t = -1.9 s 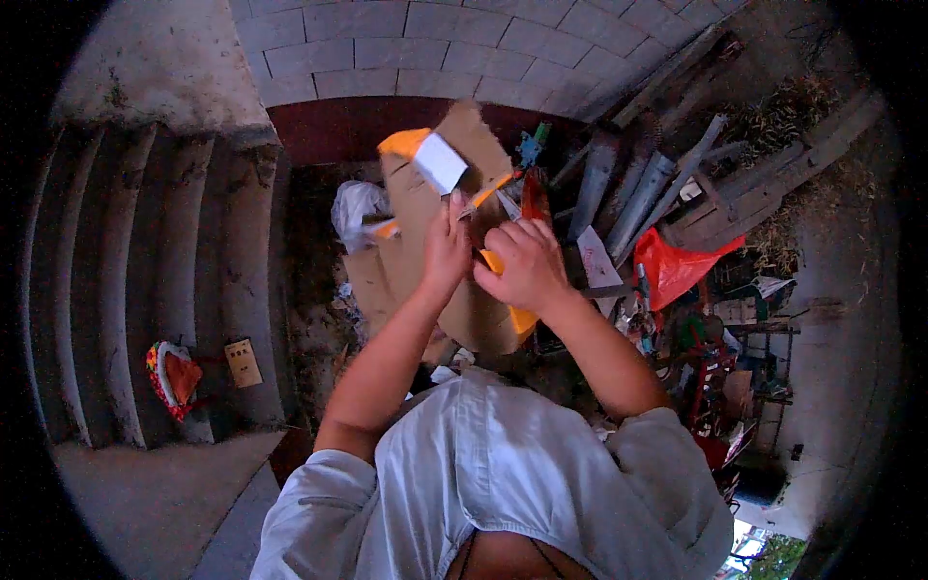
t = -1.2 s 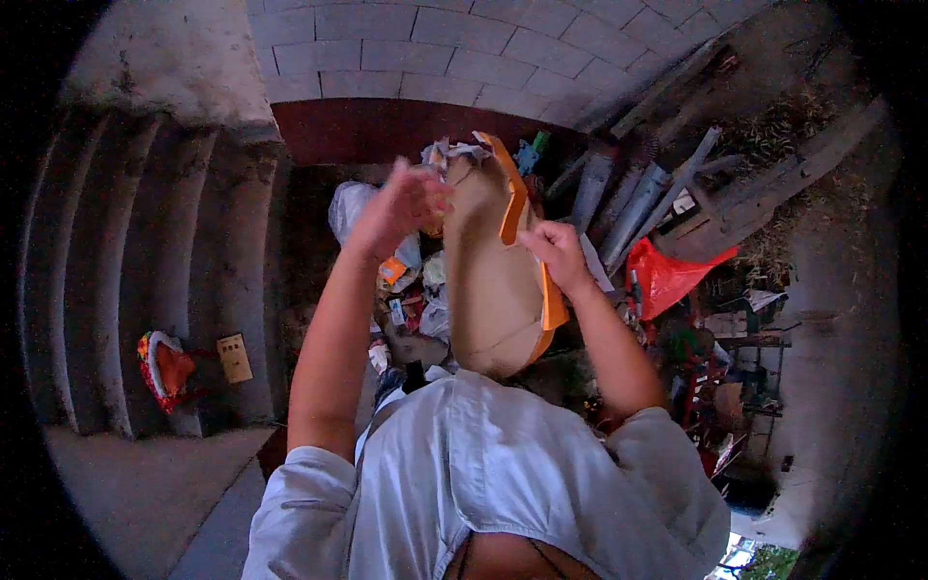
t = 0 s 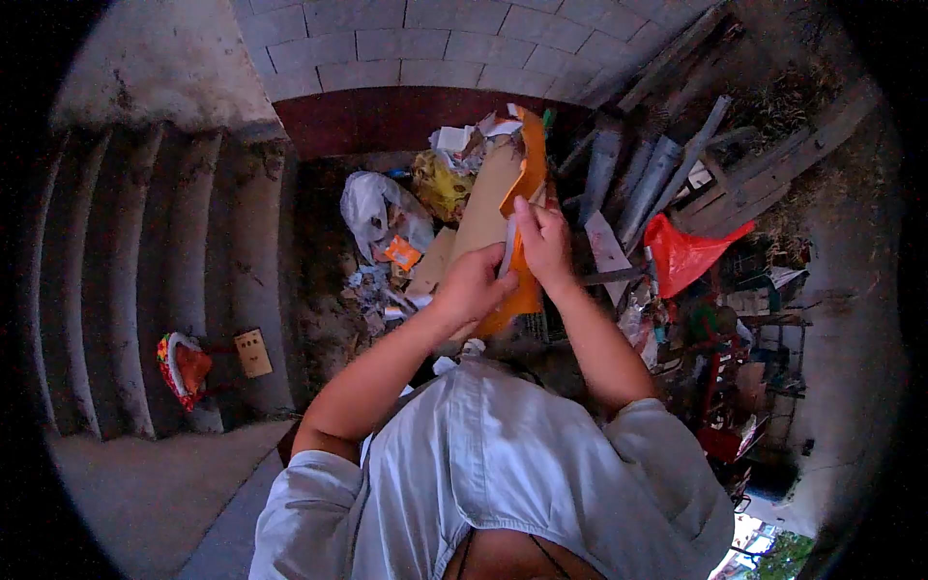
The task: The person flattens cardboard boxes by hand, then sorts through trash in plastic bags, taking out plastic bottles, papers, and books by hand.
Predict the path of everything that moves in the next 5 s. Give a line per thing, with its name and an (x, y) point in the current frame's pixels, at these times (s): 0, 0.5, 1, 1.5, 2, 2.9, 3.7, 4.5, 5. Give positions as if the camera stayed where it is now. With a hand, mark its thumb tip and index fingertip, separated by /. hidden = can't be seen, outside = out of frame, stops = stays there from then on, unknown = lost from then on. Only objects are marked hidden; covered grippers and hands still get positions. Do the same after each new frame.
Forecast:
orange cardboard box: (490, 225) (504, 221) (497, 247) (483, 181) (473, 70) (443, 224) (595, 235) (638, 397) (580, 434)
left hand: (513, 281)/(514, 266) (509, 272)/(505, 249) (481, 238)/(477, 228) (372, 144)/(368, 134) (270, 5)/(285, 3) (368, 208)/(377, 215) (531, 310)/(587, 238) (575, 414)/(603, 400) (517, 414)/(520, 398)
right hand: (519, 204)/(514, 216) (594, 198)/(575, 196) (538, 261)/(543, 272) (584, 235)/(582, 225) (529, 190)/(523, 171) (539, 178)/(536, 183) (569, 315)/(573, 276) (644, 476)/(653, 447) (656, 446)/(667, 439)

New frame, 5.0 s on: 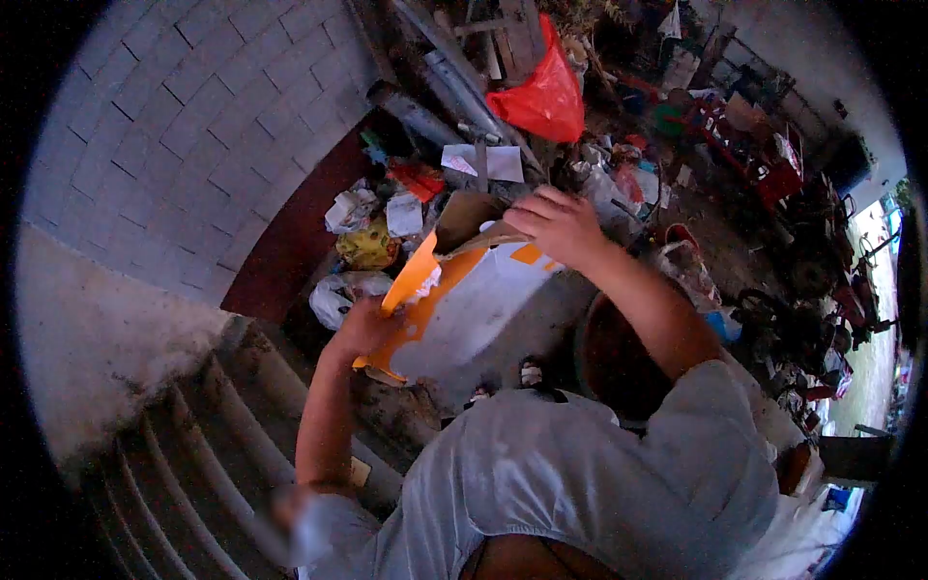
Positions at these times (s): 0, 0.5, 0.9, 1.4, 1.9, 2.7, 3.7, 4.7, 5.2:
orange cardboard box: (450, 290) (422, 224) (494, 212) (500, 236) (494, 237) (489, 248) (562, 261) (708, 461) (717, 459)
left hand: (407, 321)/(407, 310) (432, 291)/(427, 282) (406, 292)/(374, 262) (387, 269)/(377, 264) (394, 298)/(402, 265) (344, 243)/(351, 237) (468, 292)/(474, 294) (652, 430)/(649, 423) (661, 483)/(654, 488)
right hand: (525, 233)/(515, 217) (439, 293)/(480, 237) (544, 252)/(543, 238) (564, 256)/(566, 237) (566, 258)/(568, 237) (579, 249)/(587, 224) (614, 292)/(614, 285) (714, 491)/(716, 489) (724, 487)/(725, 482)

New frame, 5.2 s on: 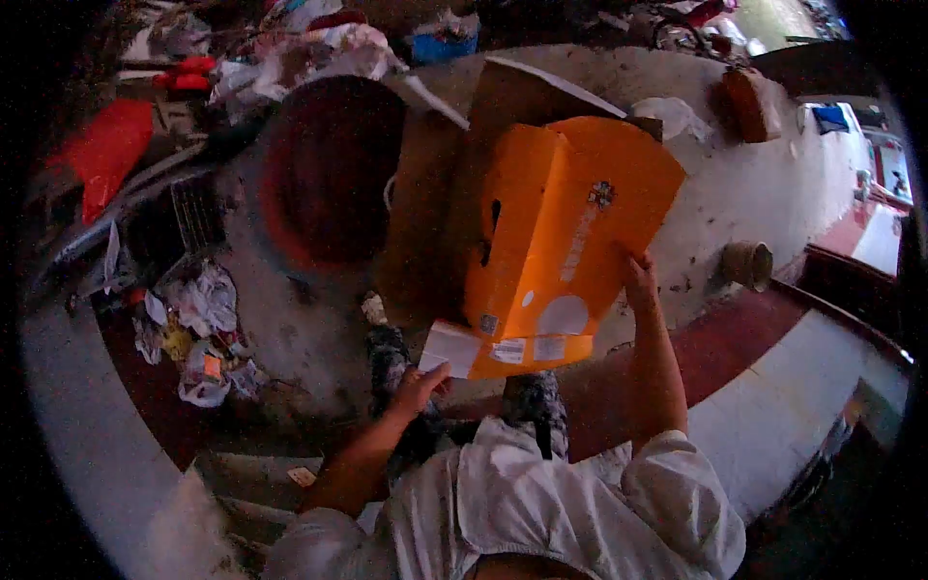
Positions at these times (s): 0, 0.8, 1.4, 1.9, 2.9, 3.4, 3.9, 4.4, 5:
orange cardboard box: (536, 232) (508, 207) (506, 207) (499, 209) (452, 234) (452, 234) (452, 234) hidden hidden
left hand: (441, 363)/(446, 368) (483, 256)/(475, 243) (492, 266)/(490, 246) (481, 276)/(479, 255) (323, 403)/(319, 396) (265, 450)/(273, 451) (233, 439)/(238, 435) (200, 361)/(204, 362) (185, 315)/(181, 316)
right hand: (616, 253)/(614, 238) (506, 246)/(512, 211) (518, 238)/(516, 208) (514, 256)/(517, 233) (411, 330)/(414, 320) (298, 378)/(296, 369) (182, 350)/(181, 345) (210, 294)/(215, 289) (204, 284)/(206, 278)

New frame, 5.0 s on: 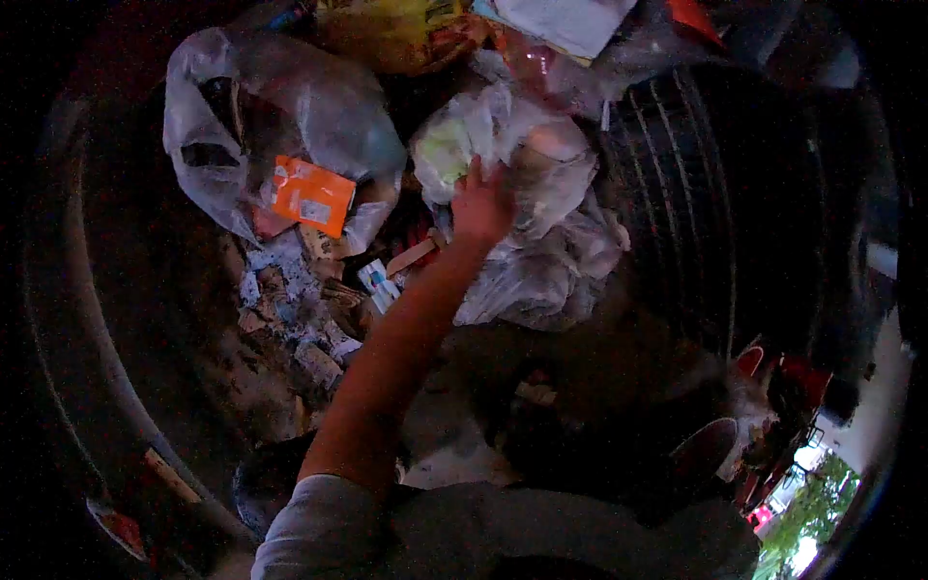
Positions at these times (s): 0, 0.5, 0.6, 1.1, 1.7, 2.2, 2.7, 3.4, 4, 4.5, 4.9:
translucent plastic bag with green wrapper inside: (503, 152) (505, 171) (490, 174) (373, 184) (361, 192) (308, 203) (291, 243) (328, 224) (293, 273) (385, 398) (352, 350)
plastic bottle with green and orange label: hidden hidden hidden (483, 233) (486, 236) (522, 197) (554, 203) (504, 236) (396, 283) (572, 218) (494, 314)
left hand: (505, 197)/(500, 168) (450, 189)/(465, 193) (421, 203)/(438, 203) (253, 273)/(253, 267) (421, 212)/(412, 185) (138, 210)/(151, 181) (162, 325)/(143, 297) (296, 130)/(290, 116) (157, 146)/(225, 105) unknown
right hand: (588, 322)/(589, 310) (523, 197)/(553, 152) (521, 203)/(551, 154) (537, 283)/(544, 243) (452, 267)/(477, 238) (568, 236)/(597, 186) (605, 225)/(613, 197) (572, 267)/(572, 228) (469, 311)/(457, 306) (658, 286)/(710, 213) (557, 335)/(576, 267)

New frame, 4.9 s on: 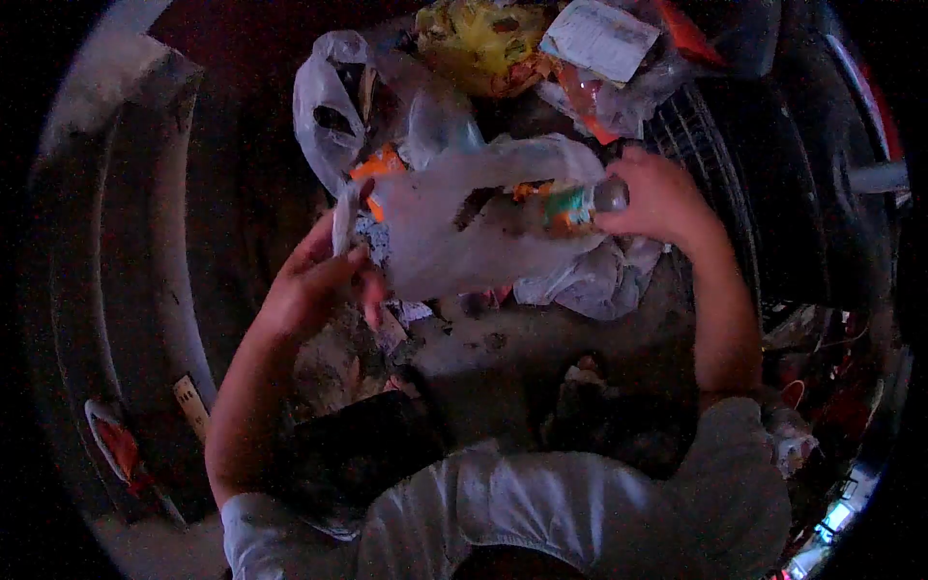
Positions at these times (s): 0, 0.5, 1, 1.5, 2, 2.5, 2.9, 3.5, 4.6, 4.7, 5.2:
translucent plastic bag with green wrapper inside: (464, 217) (466, 208) (410, 211) (215, 273) (230, 283) (233, 270) stops
plastic bottle with green and orange label: (566, 207) (552, 231) (485, 203) hidden hidden hidden hidden hidden hidden hidden hidden
white plastic bag of toy parts: (597, 275) (597, 275) (597, 275) (582, 239) (612, 244) (605, 253) (608, 240) (625, 243) (624, 267) (621, 266) (620, 254)
left hand: (360, 258)/(366, 201) (390, 206)/(382, 144) (322, 214)/(314, 165) (258, 249)/(237, 226) (286, 249)/(248, 218) (558, 292)/(542, 257) (599, 327)/(609, 300) (572, 314)/(580, 293) (584, 367)/(596, 355) (575, 362)/(586, 349) (553, 323)/(556, 315)
right hand: (610, 220)/(618, 176) (598, 241)/(614, 206) (646, 227)/(648, 224) (599, 242)/(602, 231) (682, 226)/(684, 218) (664, 302)/(661, 306) (599, 257)/(599, 249) (674, 257)/(698, 212) (671, 254)/(662, 213) (643, 233)/(634, 195) (634, 178)/(634, 172)

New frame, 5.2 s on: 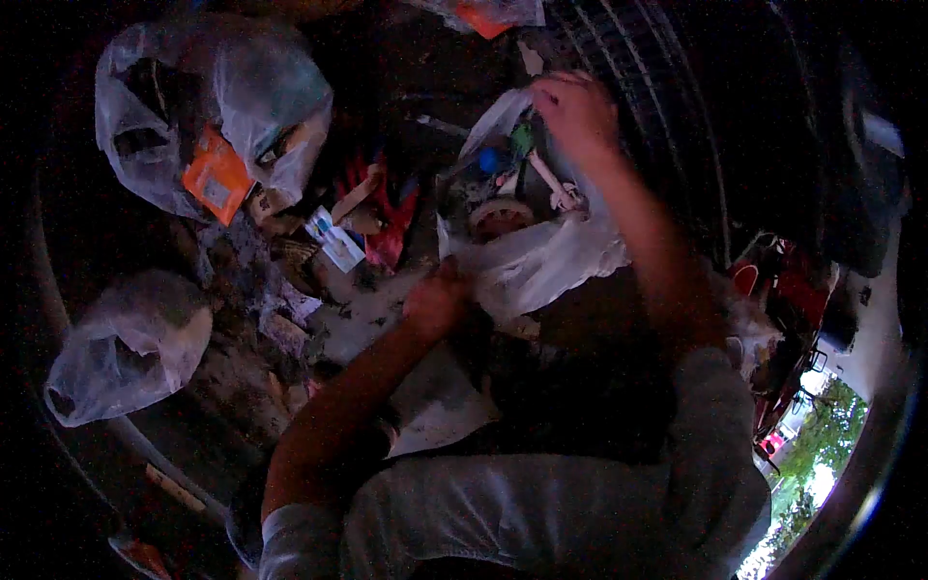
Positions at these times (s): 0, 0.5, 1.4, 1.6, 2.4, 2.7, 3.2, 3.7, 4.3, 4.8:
white plastic bag of toy parts: (531, 215) (543, 192) (527, 178) (519, 180) (536, 214) (540, 204) (546, 205) (525, 198) (511, 194) (500, 194)
small plastic wheel with white bracket: (502, 220) (502, 220) (502, 220) (522, 171) (703, 154) (828, 324) (815, 291) (751, 272) stops
left hand: (462, 298)/(464, 287) (434, 286)/(442, 271) (457, 272)/(471, 256) (465, 276)/(475, 260) (443, 295)/(441, 287) (444, 290)/(443, 286) (446, 287)/(449, 275) (443, 290)/(447, 271) (439, 296)/(446, 284) (435, 300)/(438, 290)
right hand: (541, 97)/(539, 88) (617, 102)/(618, 99) (602, 131)/(600, 125) (543, 164)/(545, 160) (711, 209)/(691, 174) (820, 364)/(817, 333) (792, 309)/(798, 302) (700, 294)/(704, 287) (516, 168)/(500, 160) (511, 161)/(519, 149)

